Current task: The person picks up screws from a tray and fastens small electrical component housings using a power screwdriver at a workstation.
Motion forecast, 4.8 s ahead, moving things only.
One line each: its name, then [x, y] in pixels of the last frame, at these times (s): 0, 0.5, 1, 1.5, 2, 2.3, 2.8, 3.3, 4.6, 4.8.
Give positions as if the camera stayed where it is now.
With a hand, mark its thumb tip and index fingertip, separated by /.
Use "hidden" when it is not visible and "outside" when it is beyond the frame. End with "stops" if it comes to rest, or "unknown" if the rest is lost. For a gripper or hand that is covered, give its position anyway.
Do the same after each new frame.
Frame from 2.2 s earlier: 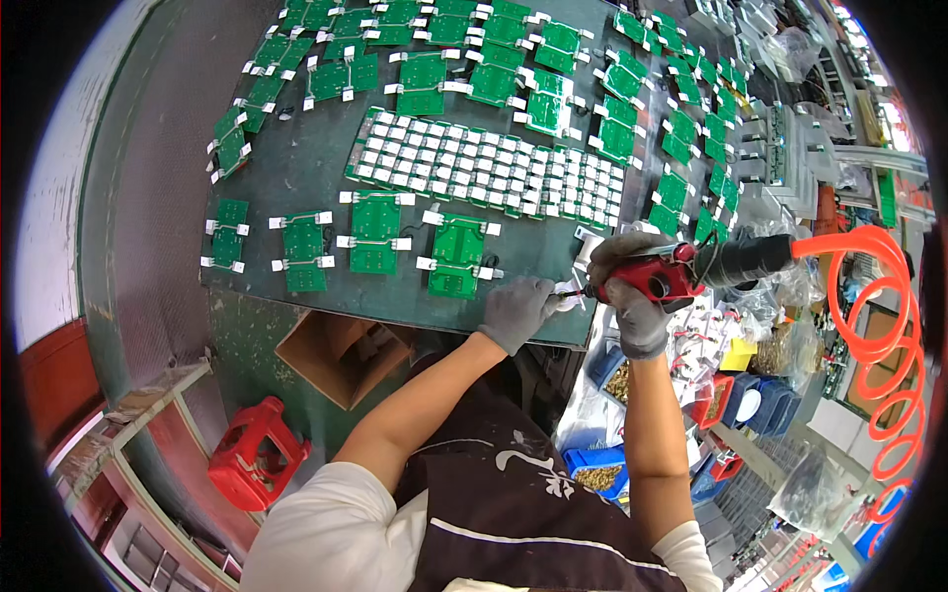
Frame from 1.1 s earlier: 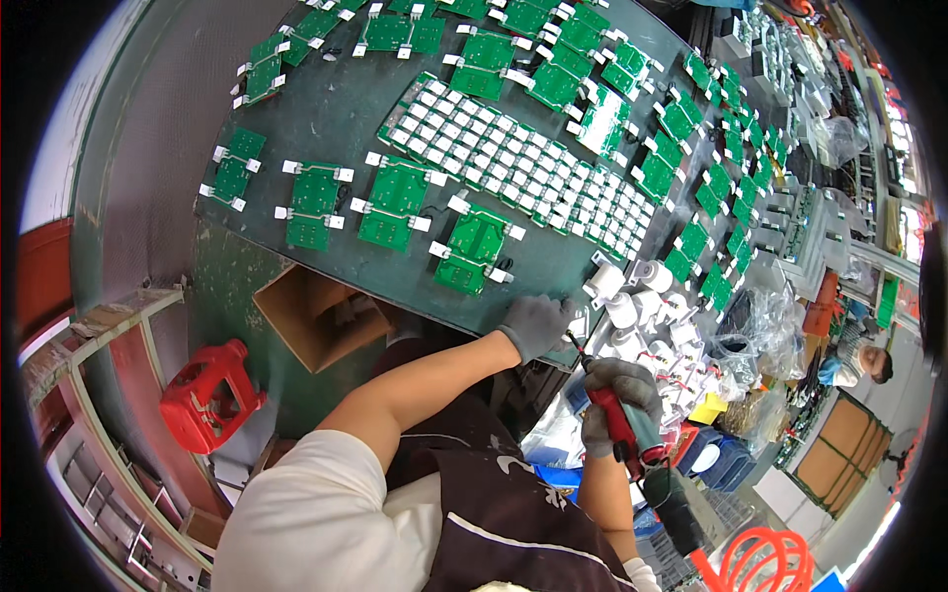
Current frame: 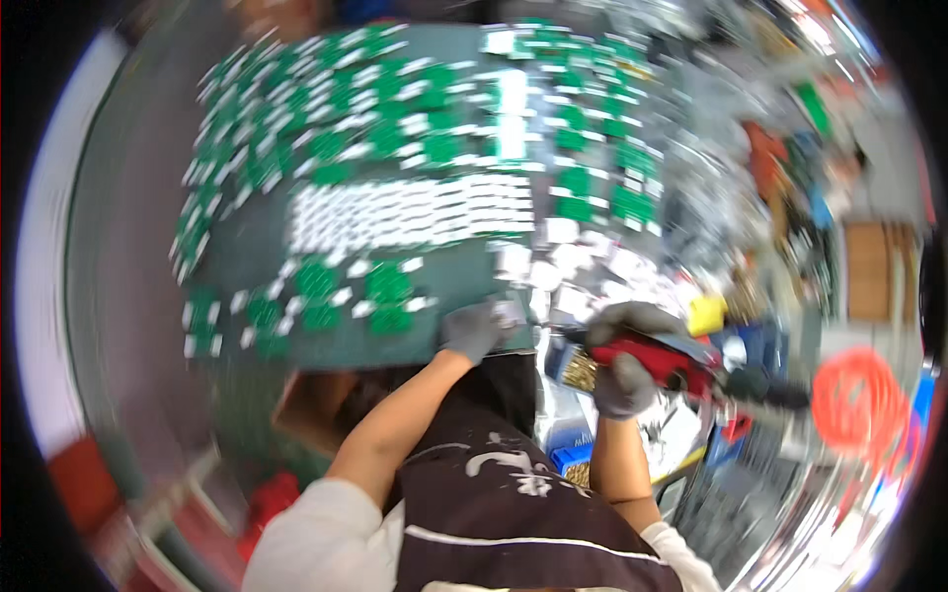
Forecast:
red power screwdriver: [681, 367] [666, 458] [695, 535] [660, 551] [673, 546] [691, 532] [716, 473] [723, 457] [726, 488] [724, 500]
white component housing: [508, 314] [538, 312] [561, 299] stops
left hand: [511, 329]/[489, 309] [553, 318]/[541, 320] [669, 425]/[660, 390] [651, 482]/[659, 462] [638, 475]/[637, 470] [673, 457]/[669, 452] [545, 338]/[544, 350] [584, 372]/[580, 381] [667, 384]/[654, 400] [658, 373]/[646, 364]
right hand: [604, 362]/[617, 320] [641, 459]/[655, 433] [684, 526]/[691, 509] [657, 536]/[663, 523] [661, 540]/[668, 525] [686, 527]/[688, 514] [709, 470]/[716, 447] [713, 455]/[724, 430] [722, 487]/[733, 471] [721, 504]/[733, 489]

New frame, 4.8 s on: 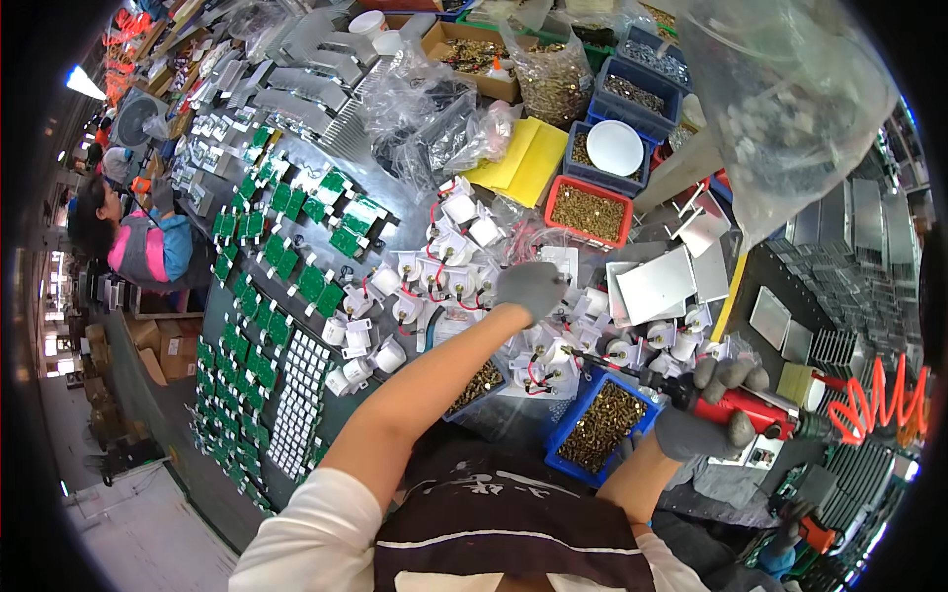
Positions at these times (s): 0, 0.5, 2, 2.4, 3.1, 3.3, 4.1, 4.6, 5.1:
red power screwdriver: [744, 411] [749, 409] [457, 410] [384, 414] [350, 418] [353, 414] [370, 424] [359, 447] [353, 438]
white component housing: [390, 355] [390, 355] hidden [391, 359] [389, 357] [394, 355] [403, 350] [407, 344] [406, 340]
left hand: [562, 283]/[549, 283] [527, 290]/[525, 289] [405, 346]/[410, 328] [409, 379]/[392, 372] [422, 379]/[407, 379] [430, 381]/[415, 380] [423, 367]/[430, 370] [425, 365]/[427, 366] [434, 358]/[398, 335]
right hand: [739, 425]/[759, 372] [747, 421]/[752, 379] [445, 419]/[439, 359] [375, 420]/[366, 369] [348, 418]/[337, 372] [354, 417]/[340, 370] [361, 423]/[356, 385] [359, 435]/[338, 411] [356, 431]/[336, 405]

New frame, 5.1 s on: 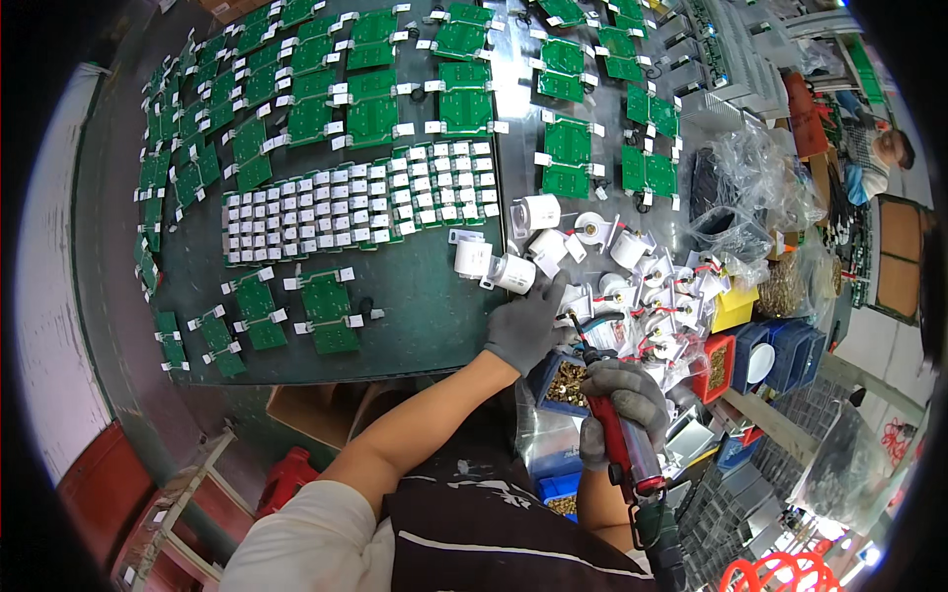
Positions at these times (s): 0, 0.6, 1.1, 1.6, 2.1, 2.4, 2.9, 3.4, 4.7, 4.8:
red power screwdriver: [634, 456] [670, 416] [683, 387] [744, 503] [712, 518] [697, 528] [683, 538] [675, 548] [705, 533] [708, 533]
blue-handled pliers: [597, 332] [597, 332] [597, 332] [597, 332] [597, 332] [597, 332] [657, 340] [731, 293] [742, 324] [742, 324]
white component housing: [575, 300] [588, 298] [592, 297] [578, 296] [596, 295] [596, 295] hidden hidden hidden hidden
left hand: [563, 333]/[556, 276] [565, 299]/[568, 283] [575, 305]/[572, 283] [580, 312]/[566, 274] [570, 328]/[554, 301] [567, 325]/[552, 308] [647, 335]/[628, 317] [723, 294]/[711, 274] [675, 349]/[677, 343] [678, 353]/[678, 349]
right hand: [586, 419]/[625, 391] [611, 385]/[645, 352] [622, 365]/[652, 326] [729, 489]/[756, 455] [703, 504]/[721, 479] [690, 512]/[706, 495] [680, 522]/[695, 506] [678, 532]/[684, 516] [703, 529]/[717, 510] [706, 526]/[721, 507]

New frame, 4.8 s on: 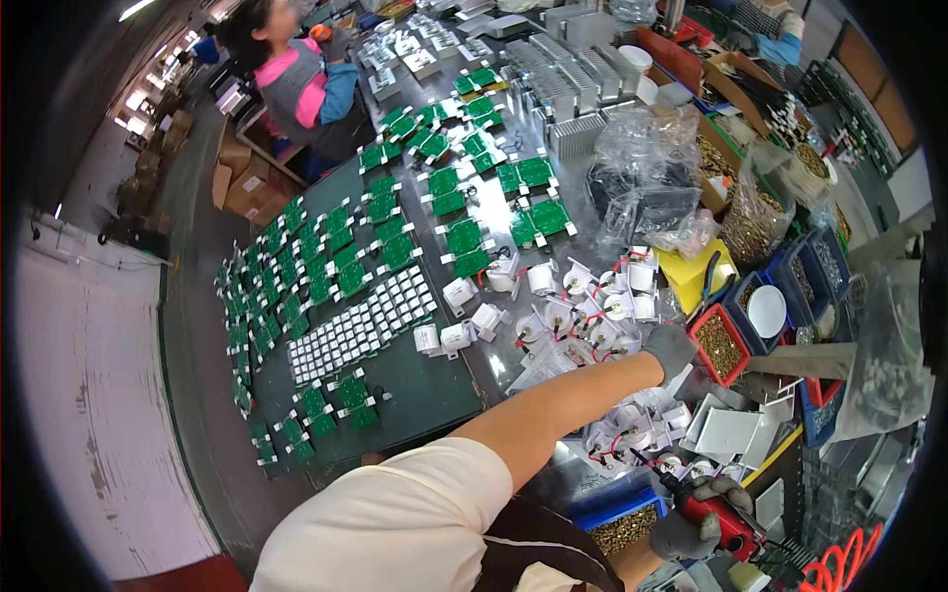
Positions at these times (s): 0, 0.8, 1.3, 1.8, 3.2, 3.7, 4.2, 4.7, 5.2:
red power screwdriver: [726, 525] [727, 532] [737, 531] [713, 537] [630, 496] [654, 500] [651, 483] [675, 469] [675, 485]
white component housing: [487, 320] [487, 320] [487, 320] [487, 320] [487, 320] [487, 320] [487, 320] [500, 316] [506, 339]
left hand: [677, 354]/[679, 350] [671, 350]/[675, 345] [674, 336]/[665, 341] [582, 382]/[591, 389] [531, 381]/[539, 385] [533, 382]/[549, 373] [514, 388]/[538, 373] [492, 307]/[491, 298] [496, 341]/[499, 304]
right hand: [713, 516]/[740, 488] [716, 525]/[744, 492] [723, 522]/[752, 493] [693, 531]/[733, 497] [625, 421]/[656, 375] [636, 497]/[668, 451] [639, 477]/[668, 430] [664, 466]/[691, 422] [655, 477]/[680, 437]

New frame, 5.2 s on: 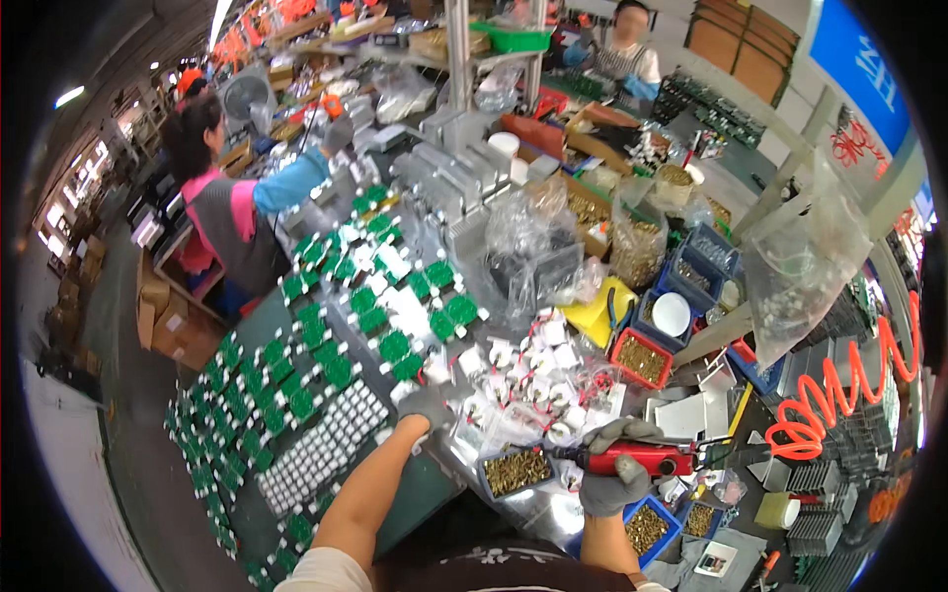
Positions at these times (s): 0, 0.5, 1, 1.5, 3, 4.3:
red power screwdriver: [649, 460] [617, 453] [544, 452] [502, 442] [484, 429] [454, 432]
white component housing: [459, 417] [471, 435] [472, 432] [464, 434] [477, 423] hidden
left hand: [452, 420]/[444, 389] [482, 443]/[451, 431] [462, 463]/[460, 460] [460, 453]/[455, 447] [486, 448]/[472, 423] [486, 431]/[493, 420]
right hand: [630, 461]/[635, 426] [597, 455]/[606, 417] [529, 455]/[533, 413] [486, 450]/[492, 410] [449, 441]/[454, 408] [422, 444]/[422, 411]

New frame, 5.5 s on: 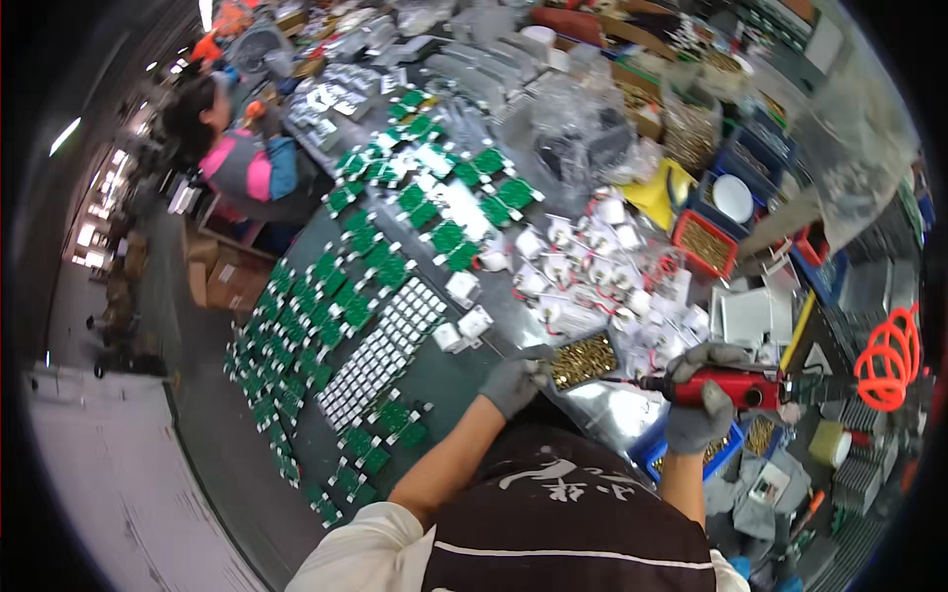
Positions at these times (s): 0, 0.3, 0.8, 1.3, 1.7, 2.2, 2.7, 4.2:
red power screwdriver: [726, 389] [698, 393] [734, 418] [777, 423] [781, 402] [778, 405] [720, 344] [718, 322]
left hand: [521, 365]/[533, 352] [549, 375]/[561, 360] [559, 370]/[575, 365] [605, 398]/[607, 400] [604, 421]/[607, 420] [614, 421]/[618, 419] [559, 417]/[568, 422] [472, 308]/[441, 294]
right hand: [711, 388]/[719, 345] [667, 403]/[674, 349] [701, 422]/[717, 374] [752, 431]/[764, 389] [764, 419]/[762, 385] [773, 413]/[774, 376] [715, 343]/[704, 312] [716, 302]/[716, 302]

